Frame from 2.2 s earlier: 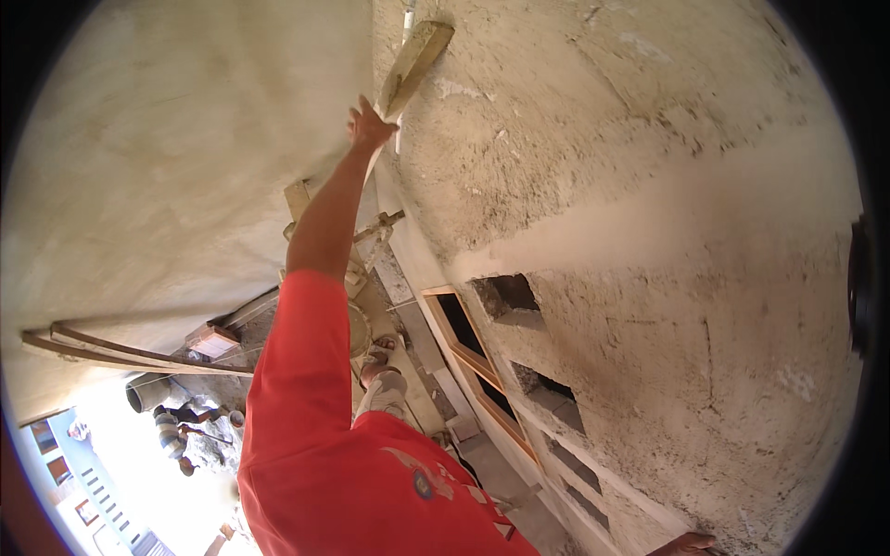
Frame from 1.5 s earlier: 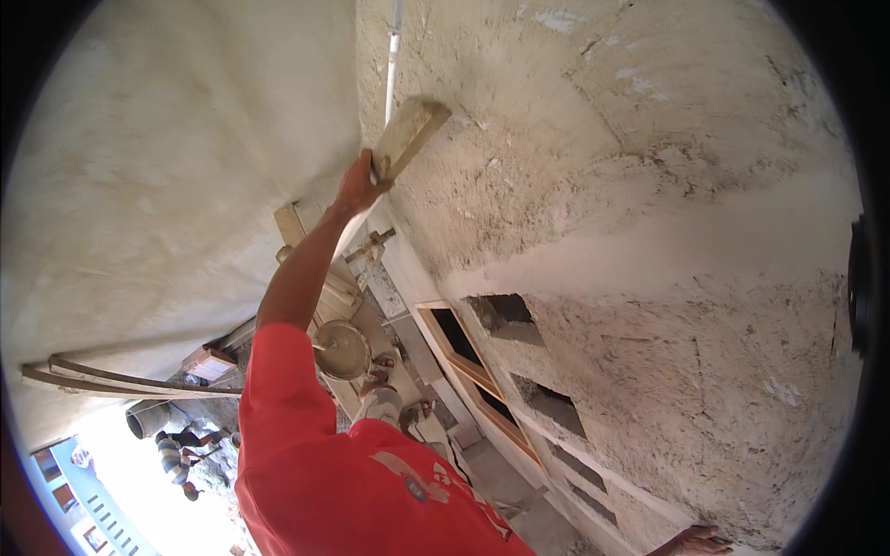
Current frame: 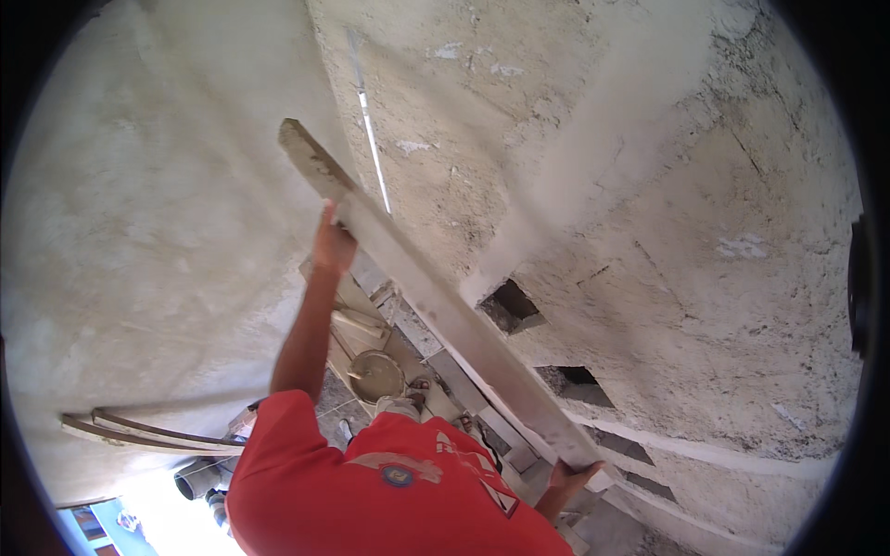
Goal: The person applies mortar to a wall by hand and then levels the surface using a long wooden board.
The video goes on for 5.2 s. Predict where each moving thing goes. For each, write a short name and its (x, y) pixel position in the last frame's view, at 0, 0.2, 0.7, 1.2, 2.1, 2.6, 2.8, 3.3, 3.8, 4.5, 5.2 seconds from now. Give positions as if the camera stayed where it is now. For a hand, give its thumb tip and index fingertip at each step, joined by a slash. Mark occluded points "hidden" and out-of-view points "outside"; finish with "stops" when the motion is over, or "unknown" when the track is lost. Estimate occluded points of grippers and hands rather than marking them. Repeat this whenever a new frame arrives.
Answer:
long wooden screed board: (442, 309) (455, 300) (487, 261) (485, 219) (482, 212) (465, 201) (470, 201) (474, 208) stops
left hand: (332, 203)/(354, 199) (390, 234)/(402, 231) (398, 176)/(400, 173) (401, 143)/(400, 143) (384, 129)/(386, 127) (374, 125)/(374, 123) (378, 121)/(379, 120) (372, 122)/(375, 119) (377, 125)/(381, 124) (385, 127)/(386, 126) (378, 127)/(381, 125)
right hand: (605, 465)/(595, 447) (619, 447)/(605, 437) (615, 384)/(611, 372) (618, 351)/(611, 342) (591, 327)/(585, 320) (592, 327)/(582, 319) (592, 327)/(584, 320) (596, 331)/(583, 319) (609, 339)/(599, 329) stops

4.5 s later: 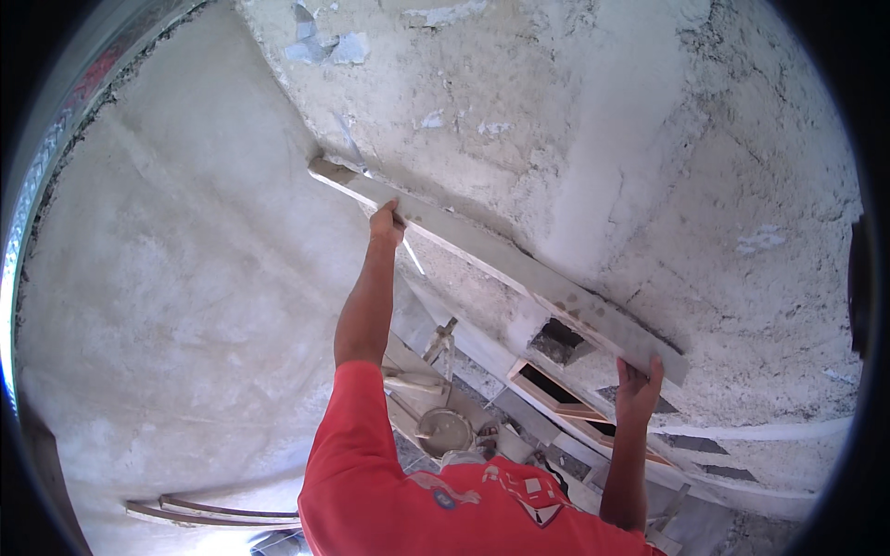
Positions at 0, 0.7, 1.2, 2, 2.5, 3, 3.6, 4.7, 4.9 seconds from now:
long wooden screed board: (498, 259) (500, 262) (512, 270) (518, 275) (513, 272) (512, 273) (473, 324) (364, 281) (366, 287)
left hand: (393, 199)/(393, 197) (386, 200)/(388, 197) (387, 201)/(389, 198) (373, 203)/(377, 200) (375, 199)/(380, 196) (374, 198)/(378, 195) (386, 256)/(394, 254) (375, 282)/(362, 281) (377, 289)/(364, 287)
right hand: (660, 357)/(650, 346) (654, 358)/(645, 347) (654, 358)/(644, 346) (653, 349)/(641, 339) (651, 351)/(640, 341) (651, 353)/(640, 343) (647, 433)/(634, 422) (613, 455)/(610, 455) (617, 468)/(618, 464)

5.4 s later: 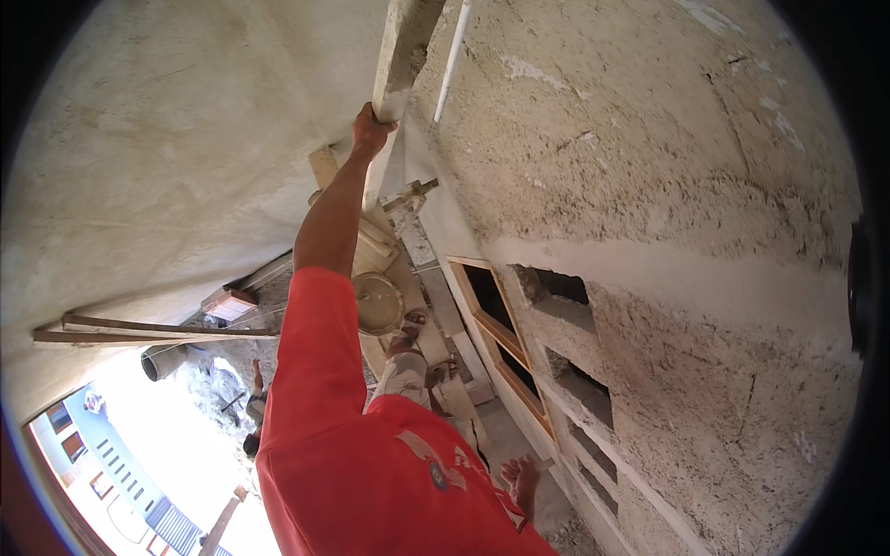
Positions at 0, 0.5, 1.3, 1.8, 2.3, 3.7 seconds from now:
long wooden screed board: (385, 117) (414, 107) (405, 109) stops
left hand: (395, 124)/(381, 111) (411, 127)/(407, 106) (380, 123)/(368, 107) (384, 294)/(384, 280) (433, 325)/(435, 310) (410, 381)/(408, 368)
right hand: (522, 460)/(526, 455) (518, 463)/(525, 457) (502, 458)/(508, 450) (480, 465)/(484, 460) (427, 513)/(431, 509) (513, 506)/(516, 503)

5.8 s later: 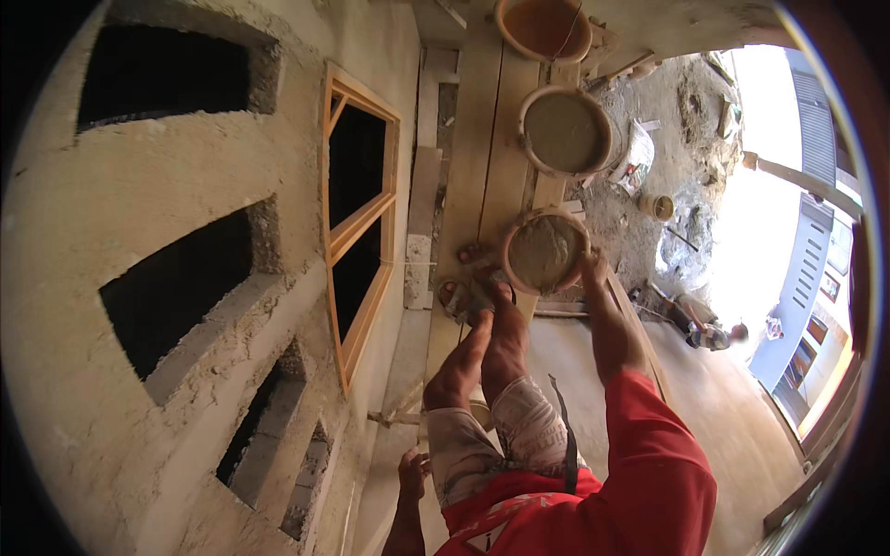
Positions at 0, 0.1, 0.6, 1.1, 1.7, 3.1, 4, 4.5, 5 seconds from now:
orange bucket of thick mortar: (544, 253) (542, 250) (556, 259) (589, 329) (568, 386) (683, 198) outside outside outside
left hand: (420, 454)/(417, 448) (419, 455)/(418, 447) (381, 455)/(377, 441) outside/(94, 522) unknown
right hand: (580, 253)/(590, 245) (562, 268)/(562, 271) (587, 287)/(581, 287) (624, 364)/(618, 373) (598, 425)/(590, 432) (775, 205)/(778, 226) outside outside outside

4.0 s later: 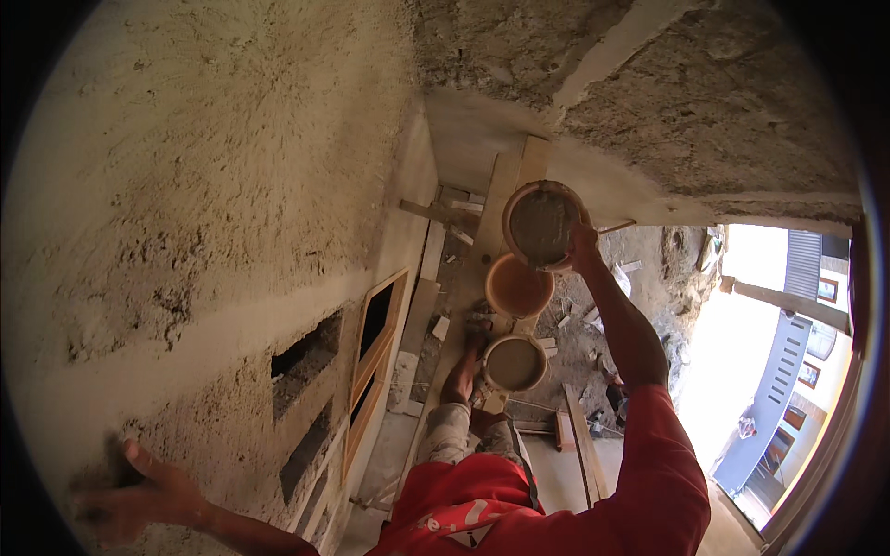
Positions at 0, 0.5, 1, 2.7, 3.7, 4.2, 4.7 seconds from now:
orange bucket of thick mortar: (544, 225) (522, 213) (520, 218) (514, 194) stops
right hand: (569, 225)/(569, 232) (534, 205)/(538, 206) (528, 221)/(533, 211) (570, 478)/(571, 470) (534, 521)/(536, 514) (538, 513)/(538, 513) (532, 482)/(535, 467)

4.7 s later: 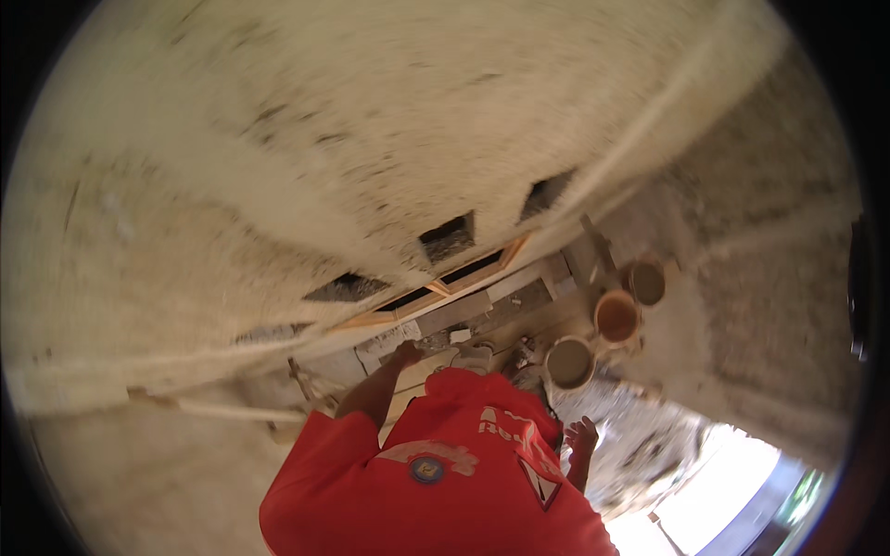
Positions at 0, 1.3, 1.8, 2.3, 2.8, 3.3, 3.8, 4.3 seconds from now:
left hand: (434, 352)/(425, 347) (366, 247)/(371, 254) (412, 330)/(407, 331) (440, 459)/(443, 460) (469, 461)/(473, 459) (483, 476)/(484, 474) (477, 486)/(482, 483) (449, 482)/(448, 482)
right hand: (582, 426)/(586, 419) (405, 75)/(383, 21) (408, 63)/(389, 9) (379, 98)/(348, 57) (380, 93)/(360, 35) (179, 235)/(144, 201) (190, 179)/(163, 142) (164, 255)/(135, 212)

